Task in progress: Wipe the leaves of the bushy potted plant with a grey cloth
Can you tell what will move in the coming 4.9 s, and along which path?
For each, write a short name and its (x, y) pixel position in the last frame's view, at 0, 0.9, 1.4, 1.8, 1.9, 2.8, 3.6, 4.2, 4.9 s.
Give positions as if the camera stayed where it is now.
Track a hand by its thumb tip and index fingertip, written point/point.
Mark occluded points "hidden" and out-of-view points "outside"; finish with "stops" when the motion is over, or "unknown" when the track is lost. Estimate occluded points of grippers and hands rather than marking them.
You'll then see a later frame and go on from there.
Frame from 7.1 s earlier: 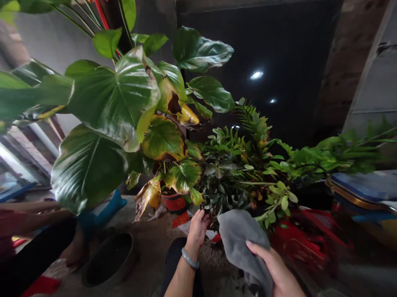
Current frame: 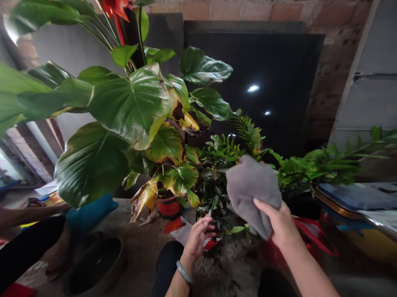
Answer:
grey cloth: (253, 193) (237, 239) (237, 213) (241, 184) (237, 191) (215, 197) (210, 230) (207, 240) (207, 210)
right hand: (251, 202)/(253, 198) (238, 235)/(237, 237) (237, 211)/(237, 211) (240, 195)/(243, 194) (238, 198)/(240, 197) (221, 213)/(222, 200) (217, 234)/(215, 220) (216, 251)/(210, 233) (223, 226)/(216, 209)

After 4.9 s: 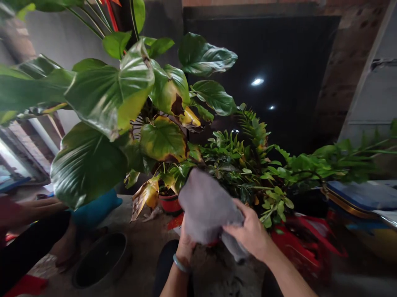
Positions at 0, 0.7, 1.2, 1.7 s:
grey cloth: (210, 210) (239, 203) (244, 189) (248, 172)
left hand: (190, 206)/(200, 206) (203, 212)/(210, 211) (207, 216)/(213, 213) (214, 221)/(217, 216)
right hand: (226, 226)/(218, 208) (240, 209)/(242, 208) (244, 199)/(247, 196) (245, 186)/(248, 183)

